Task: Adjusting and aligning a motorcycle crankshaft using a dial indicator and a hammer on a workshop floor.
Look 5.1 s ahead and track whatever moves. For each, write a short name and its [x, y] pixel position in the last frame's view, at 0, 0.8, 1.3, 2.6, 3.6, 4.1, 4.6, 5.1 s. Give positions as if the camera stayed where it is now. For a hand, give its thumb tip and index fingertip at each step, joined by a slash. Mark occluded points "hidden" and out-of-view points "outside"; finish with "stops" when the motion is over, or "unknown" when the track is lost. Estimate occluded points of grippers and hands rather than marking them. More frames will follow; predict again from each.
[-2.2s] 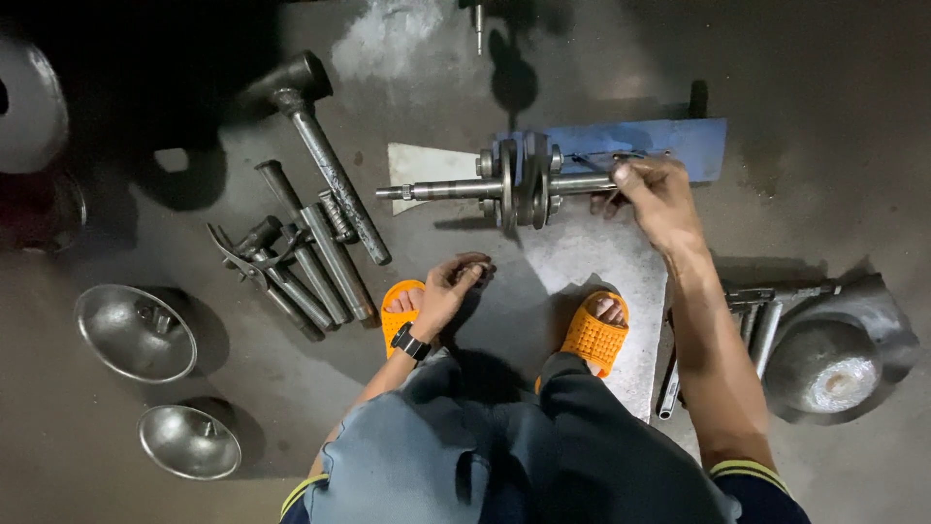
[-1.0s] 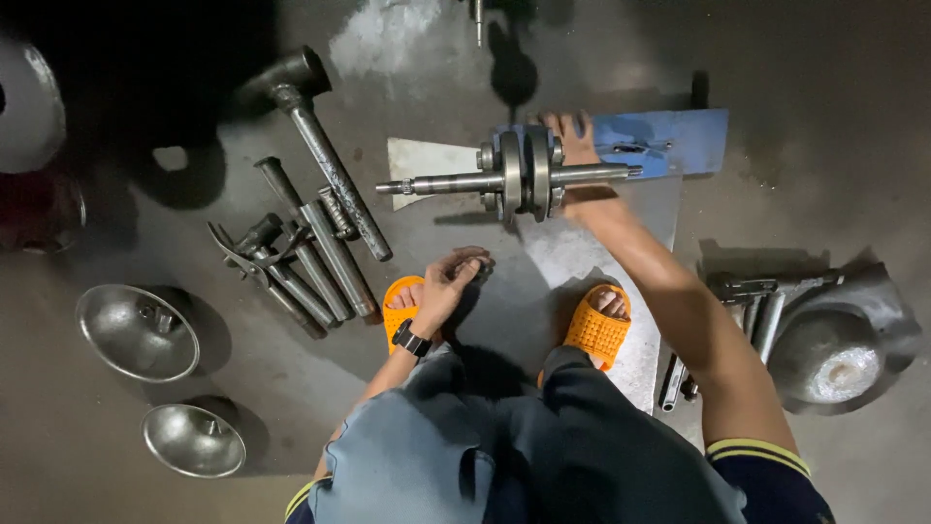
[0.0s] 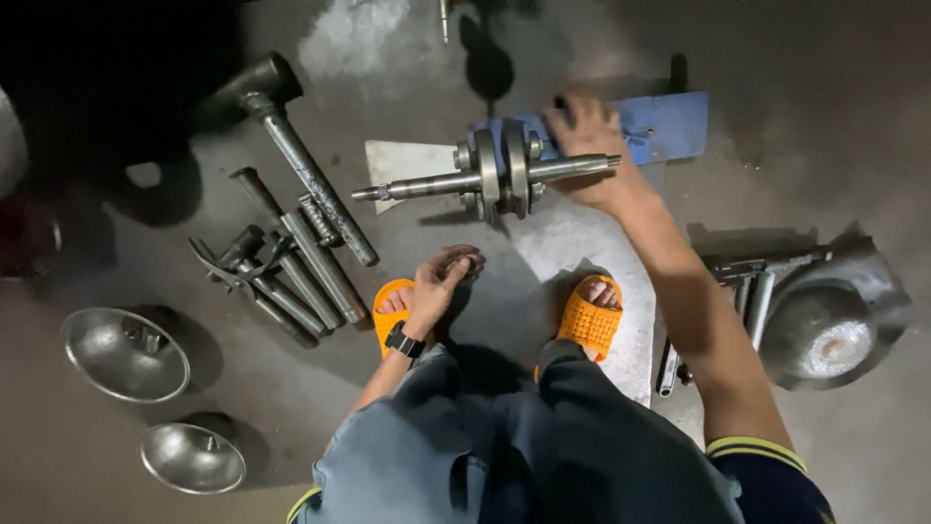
steel crankshaft with connecting rod: [500, 173] [500, 173] [507, 174] [478, 167] [484, 170] [502, 168] [458, 159] [441, 163]
dial indicator on magnetic stand: [444, 15] [444, 15] [444, 15] [444, 15] [444, 15] [444, 15] [444, 15] [392, 67]
left hand: [467, 260]/[475, 250] [458, 257]/[464, 248] [453, 266]/[460, 254] [393, 205]/[387, 180] [380, 71]/[421, 66] outside outside [378, 51]/outside
right hand: [546, 170]/[542, 107] [567, 144]/[577, 155] [640, 161]/[617, 122] [621, 130]/[631, 156] [651, 144]/[632, 152] [632, 185]/[618, 192] [633, 145]/[619, 155] [592, 153]/[598, 146]

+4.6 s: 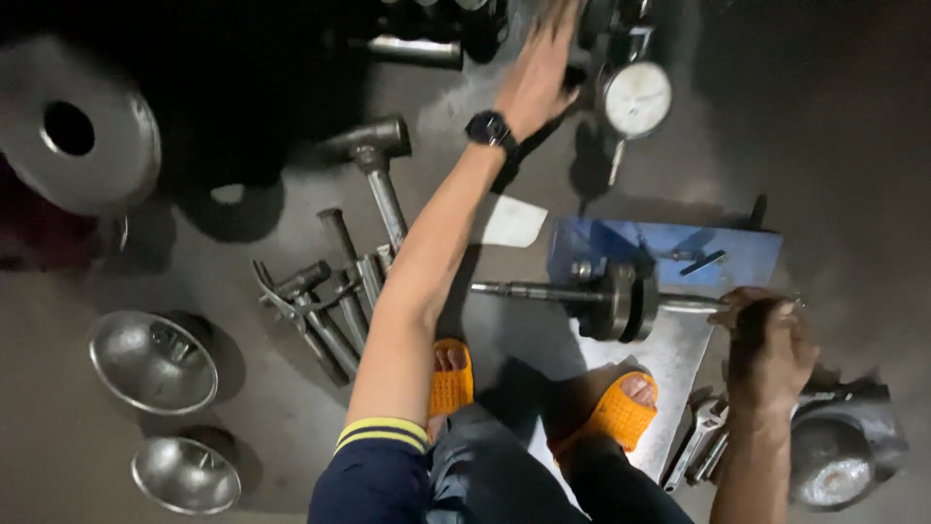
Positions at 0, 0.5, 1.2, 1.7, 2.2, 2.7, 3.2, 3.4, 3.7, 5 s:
steel crankshaft with connecting rod: [626, 303] [639, 297] [637, 290] [632, 289] [639, 285] [637, 284] [631, 289] stops
dial indicator on magnetic stand: [637, 96] [548, 177] [502, 190] [497, 200] [502, 192] [502, 189] [499, 176] [498, 179] [496, 177] [506, 198]
left hand: [583, 84]/outside [496, 127]/[507, 68] [469, 162]/[450, 134] [453, 168]/[479, 169] [502, 142]/[514, 139] [450, 151]/[490, 153] [483, 160]/[473, 170] [485, 165]/[451, 135] [462, 136]/[459, 82] [492, 140]/[464, 86]
right hand: [755, 299]/[731, 297] [714, 297]/[716, 288] [793, 295]/[752, 295] [756, 279]/[719, 276] [769, 287]/[724, 283] [722, 281]/[730, 293] [694, 316]/[700, 285] [723, 298]/[698, 298] [698, 308]/[699, 294] [721, 307]/[698, 290]

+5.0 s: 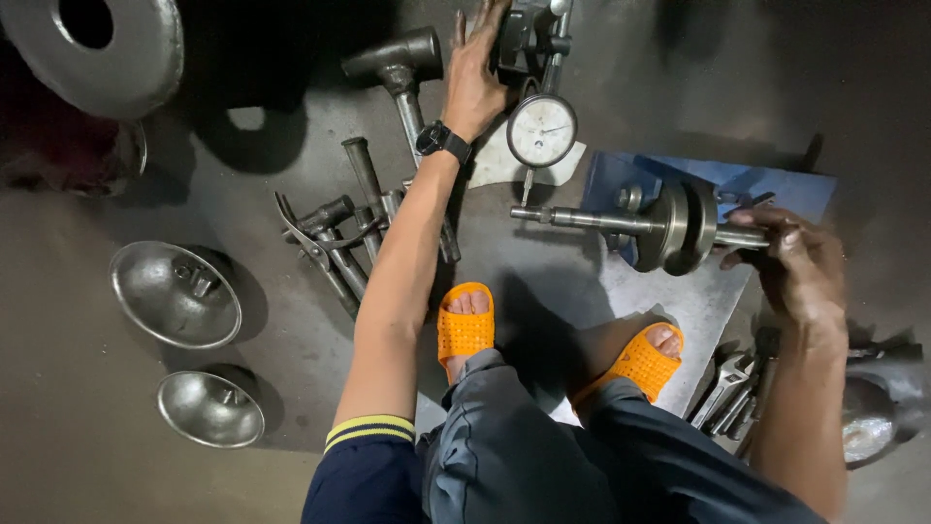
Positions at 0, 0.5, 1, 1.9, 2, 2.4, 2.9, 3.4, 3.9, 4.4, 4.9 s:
steel crankshaft with connecting rod: [676, 227] [675, 225] [676, 225] [680, 225] [677, 220] [755, 370] [848, 354] outside outside outside outside
left hand: [526, 69]/outside [517, 68]/outside [501, 70]/[503, 1] [571, 252]/[566, 240] [583, 233]/[581, 237] [677, 337]/[740, 327] outside [779, 292]/[788, 266] [914, 373]/[871, 352] [852, 366]/[840, 342] [925, 462]/outside
right hand: [777, 238]/[748, 225] [746, 248]/[745, 229] [764, 219]/[765, 236] [774, 225]/[752, 210] [751, 229]/[748, 216] [805, 389]/[796, 330] [858, 399]/[841, 349] outside outside outside outside

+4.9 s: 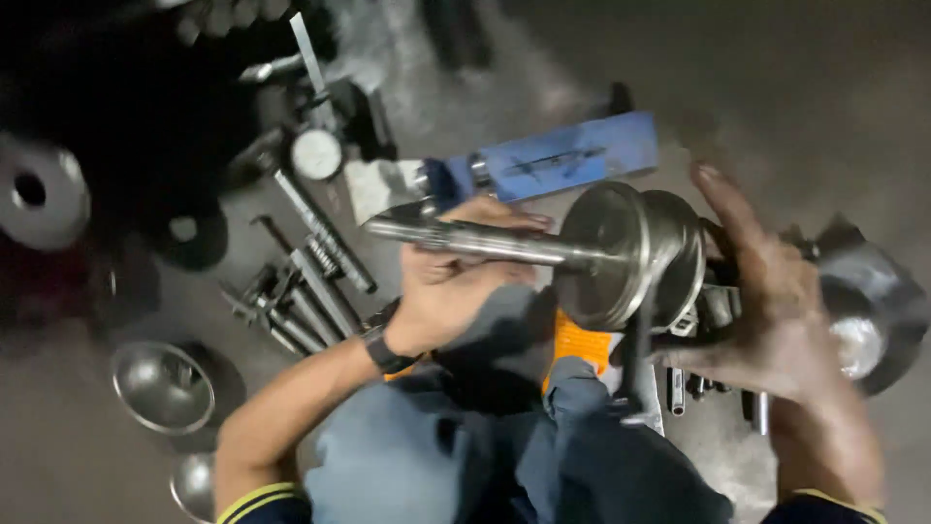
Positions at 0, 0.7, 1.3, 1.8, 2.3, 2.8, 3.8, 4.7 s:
steel crankshaft with connecting rod: [628, 259] [455, 195] [459, 191] [477, 193] [485, 194] [489, 195] [475, 193] [481, 255]
left hand: [539, 268]/[538, 245] [411, 222]/[403, 208] [418, 215]/[415, 198] [441, 282]/[446, 270] [440, 283]/[444, 271] [440, 285]/[444, 273] [436, 282]/[442, 274] [355, 221]/[403, 216]
right hand: [659, 345]/[722, 188] [499, 194]/[494, 172] [495, 196]/[491, 163] [521, 171]/[534, 182] [534, 195]/[536, 162] [536, 184]/[542, 178] [518, 166]/[531, 189] [528, 240]/[534, 236]

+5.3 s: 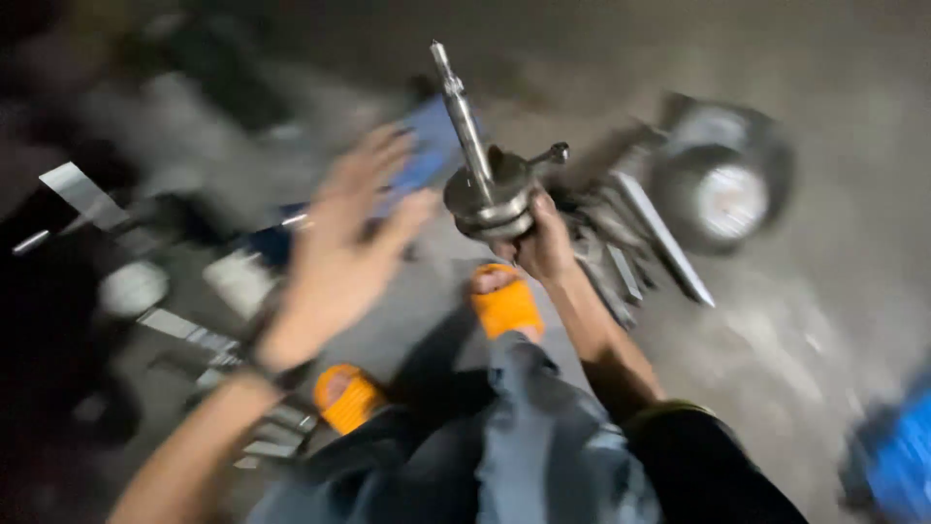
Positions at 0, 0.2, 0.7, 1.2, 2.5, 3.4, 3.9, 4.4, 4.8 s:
steel crankshaft with connecting rod: [492, 195] [692, 155] [910, 208] [563, 163] [289, 250] [341, 231] [331, 235] [339, 229] [329, 234]
left hand: [419, 204]/[405, 147] [330, 244]/[338, 208] [248, 279]/[273, 287] [396, 260]/[389, 231] [264, 290]/[275, 295] [348, 336]/[345, 321] [260, 287]/[241, 254] [298, 317]/[280, 311] [341, 350]/[334, 332]
right hand: [540, 195]/[517, 198] [698, 164]/[701, 178] [882, 228]/[894, 214] [558, 198]/[587, 119] [318, 228]/[301, 222] [370, 200]/[373, 190] [347, 199]/[372, 206] [356, 188]/[388, 179] [364, 199]/[355, 200]

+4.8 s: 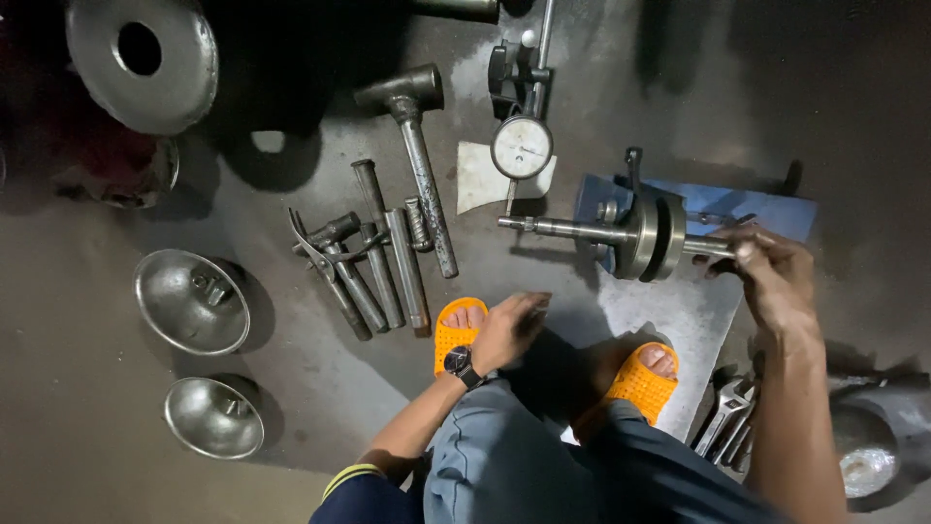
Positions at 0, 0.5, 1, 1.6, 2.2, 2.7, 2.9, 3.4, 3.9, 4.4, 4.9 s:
steel crankshaft with connecting rod: [649, 236] [648, 238] [648, 239] [644, 237] [646, 249] [754, 379] [863, 387] outside outside [701, 294] [653, 251]
left hand: [540, 318]/[549, 299] [542, 315]/[550, 303] [541, 313]/[549, 302] [539, 313]/[547, 304] [563, 243]/[572, 244] [779, 331]/[784, 313] [832, 376]/[873, 334] [684, 365]/[672, 356] [743, 407]/[738, 392] [618, 294]/[616, 272] [585, 253]/[585, 256]
right hand: [728, 252]/[718, 243] [715, 254]/[723, 241] [730, 241]/[724, 231] [718, 247]/[720, 249] [708, 268]/[723, 260] [804, 397]/[765, 320] [833, 403]/[927, 394] outside outside [780, 337]/[775, 304] [714, 277]/[715, 250]

